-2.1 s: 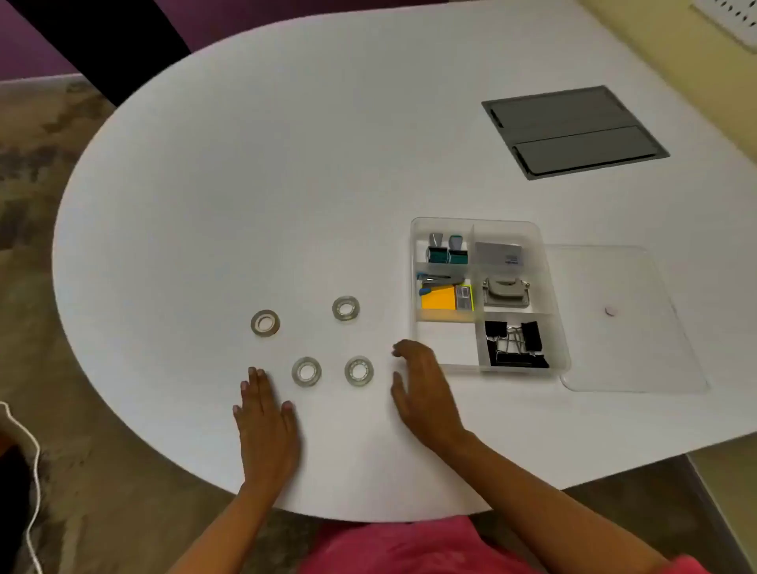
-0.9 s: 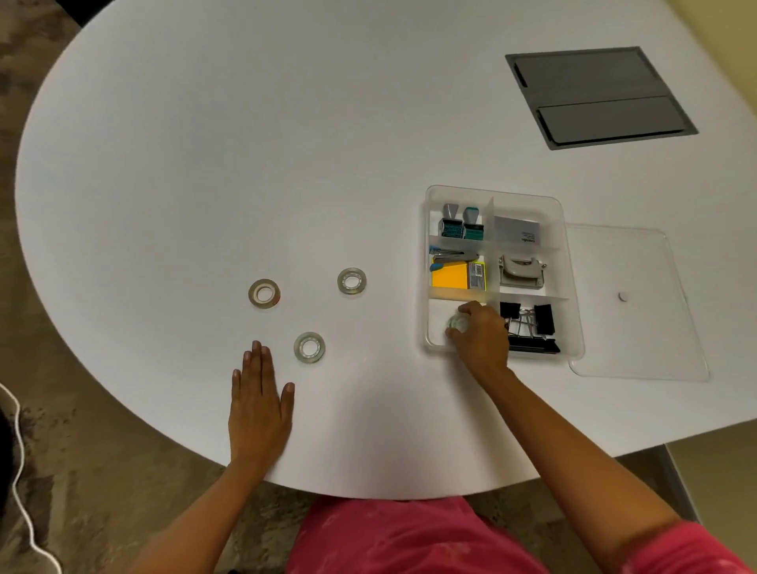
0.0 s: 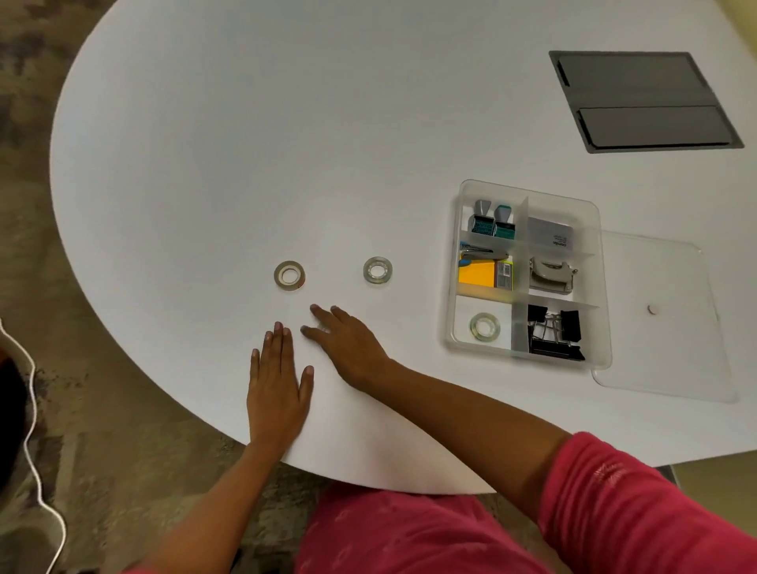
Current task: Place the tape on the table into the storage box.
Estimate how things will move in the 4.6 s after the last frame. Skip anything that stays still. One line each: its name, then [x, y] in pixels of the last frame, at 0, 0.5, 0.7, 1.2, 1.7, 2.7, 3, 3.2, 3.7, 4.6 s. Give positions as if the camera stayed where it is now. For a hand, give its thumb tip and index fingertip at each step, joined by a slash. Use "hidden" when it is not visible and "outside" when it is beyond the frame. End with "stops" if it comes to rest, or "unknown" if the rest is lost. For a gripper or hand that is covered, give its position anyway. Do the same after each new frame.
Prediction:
clear tape roll: [371, 323] [415, 312] [478, 297] [466, 311] hidden hidden [465, 309] stops
clear tape roll: [377, 270] [377, 270] [377, 270] [377, 270] [377, 270] [470, 298] [501, 319] [498, 327] [502, 332] [502, 332]
brownish tape roll: [289, 275] [289, 275] [289, 275] [289, 275] [289, 275] [289, 275] [289, 275] [289, 275] [289, 275] [309, 274]
right hand: [331, 348]/[306, 318] [406, 321]/[416, 289] [465, 303]/[483, 283] [459, 327]/[464, 302] [428, 285]/[420, 269] [453, 305]/[470, 281] [493, 330]/[504, 305] [503, 336]/[505, 316] [421, 319]/[391, 290] [312, 288]/[301, 257]

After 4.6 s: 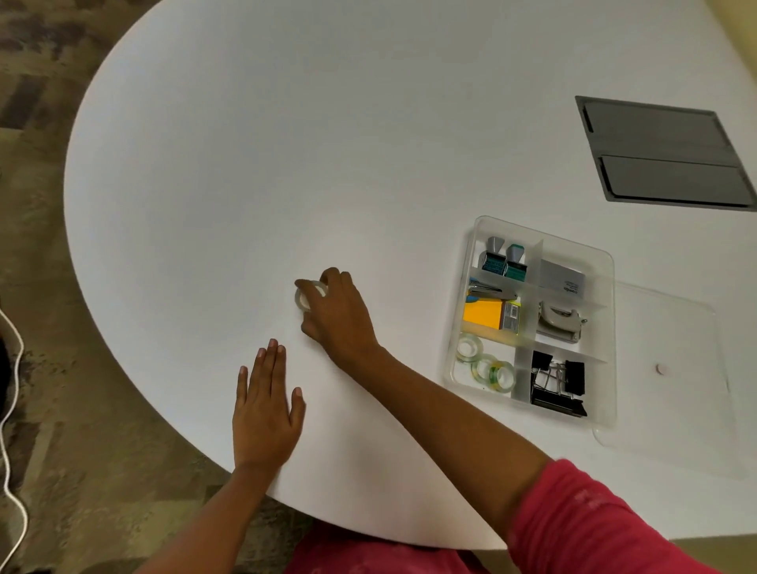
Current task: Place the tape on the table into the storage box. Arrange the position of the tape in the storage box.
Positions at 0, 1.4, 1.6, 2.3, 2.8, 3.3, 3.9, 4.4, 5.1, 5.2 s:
clear tape roll: [484, 368] [484, 368] [484, 368] [491, 370] [499, 364] [498, 365] [494, 348] [511, 372] stops
clear tape roll: [502, 376] [502, 376] [502, 376] [504, 375] [514, 363] [521, 366] [501, 377] hidden hidden hidden
brownish tape roll: [310, 295] [465, 372] stops
left hand: [294, 390]/[277, 349] [300, 384]/[281, 350] [354, 366]/[347, 341] [489, 377]/[483, 361] [511, 371]/[519, 329] [496, 375]/[493, 353] [479, 376]/[487, 338] [500, 390]/[505, 358] [482, 353]/[476, 350] [489, 351]/[477, 347]
right hand: [311, 311]/[305, 278] [517, 369]/[512, 344] [547, 361]/[549, 342] [513, 357]/[515, 350] [524, 365]/[533, 359] [537, 368]/[546, 365] [523, 391]/[524, 385] [561, 374]/[562, 360] [557, 391]/[555, 374] [557, 391]/[555, 375]

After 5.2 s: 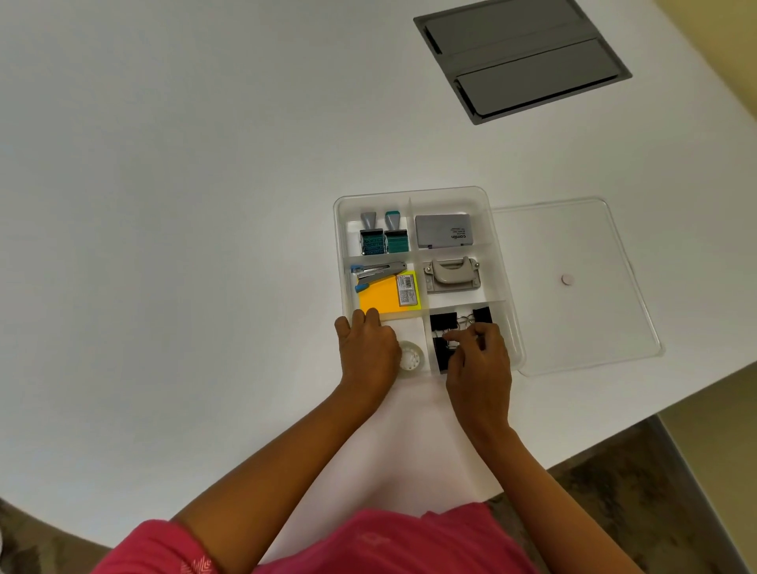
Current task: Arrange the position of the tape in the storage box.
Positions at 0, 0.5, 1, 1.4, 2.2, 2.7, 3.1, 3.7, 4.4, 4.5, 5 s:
clear tape roll: [361, 341] [361, 341] [361, 341] [361, 341] [361, 341] [361, 341] [361, 341] [361, 339] [378, 356] stops
left hand: [389, 335]/[380, 334] [394, 337]/[401, 325] [351, 332]/[347, 332] [350, 332]/[345, 335] [351, 337]/[342, 340] [351, 336]/[347, 344] [351, 336]/[345, 345] stops
right hand: [459, 352]/[453, 337] [455, 356]/[443, 339] [410, 341]/[402, 342] [431, 364]/[425, 365] [417, 342]/[401, 336] [386, 367]/[383, 342] [397, 375]/[401, 357] [359, 337]/[373, 330] [375, 368]/[378, 340] [371, 372]/[369, 333] [381, 372]/[370, 339]

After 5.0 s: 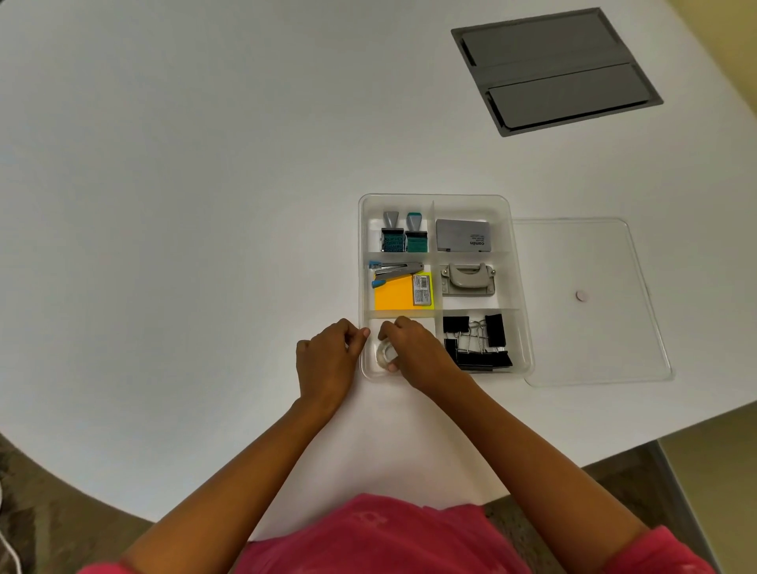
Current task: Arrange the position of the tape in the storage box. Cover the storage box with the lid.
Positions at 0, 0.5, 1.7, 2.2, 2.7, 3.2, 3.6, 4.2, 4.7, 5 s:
clear plastic box lid: [587, 299] [587, 299] [587, 299] [587, 299] [587, 299] [587, 299] [597, 305] [604, 249] [478, 214] [458, 254]
left hand: [361, 325]/[354, 335] [360, 325]/[355, 337] [359, 326]/[354, 347] [359, 326]/[354, 347] [361, 328]/[356, 349] [365, 355]/[360, 352] [366, 366]/[361, 353] [378, 357]/[343, 319] [381, 315]/[385, 304] [364, 338]/[360, 320]
right hand: [390, 366]/[382, 334] [390, 358]/[372, 336] [389, 346]/[376, 336] [387, 343]/[374, 333] [507, 302]/[494, 290] [538, 355]/[538, 356] [544, 362]/[546, 363] [609, 334]/[604, 348] [614, 285]/[641, 340] [552, 298]/[561, 323]

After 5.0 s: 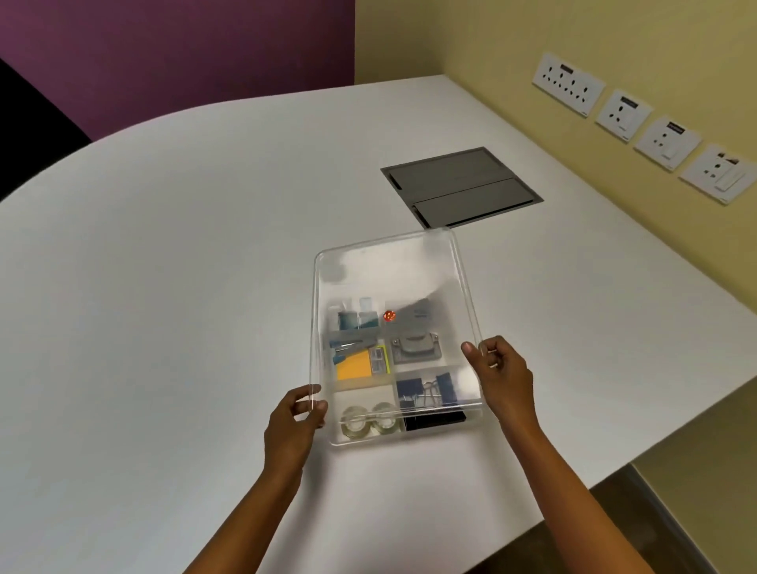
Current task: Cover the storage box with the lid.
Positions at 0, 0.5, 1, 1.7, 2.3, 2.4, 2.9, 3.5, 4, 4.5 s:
clear plastic box lid: [394, 320] [392, 347] [395, 352] [392, 354] [392, 353] [392, 352] [392, 357] [391, 362] [392, 364] [392, 356]
left hand: [322, 400]/[319, 386] [342, 417]/[323, 406] [332, 424]/[324, 428] [326, 432]/[325, 431] [332, 420]/[328, 424] [334, 396]/[327, 404] [329, 311]/[321, 318] [326, 288]/[318, 299] [326, 288]/[318, 298] [359, 332]/[328, 309]
right hand: [467, 341]/[479, 361] [470, 375]/[482, 368] [473, 410]/[478, 412] [475, 414]/[476, 419] [467, 393]/[481, 396] [460, 370]/[473, 373] [430, 287]/[438, 292] [429, 282]/[436, 283] [426, 281]/[433, 284] [423, 315]/[440, 288]

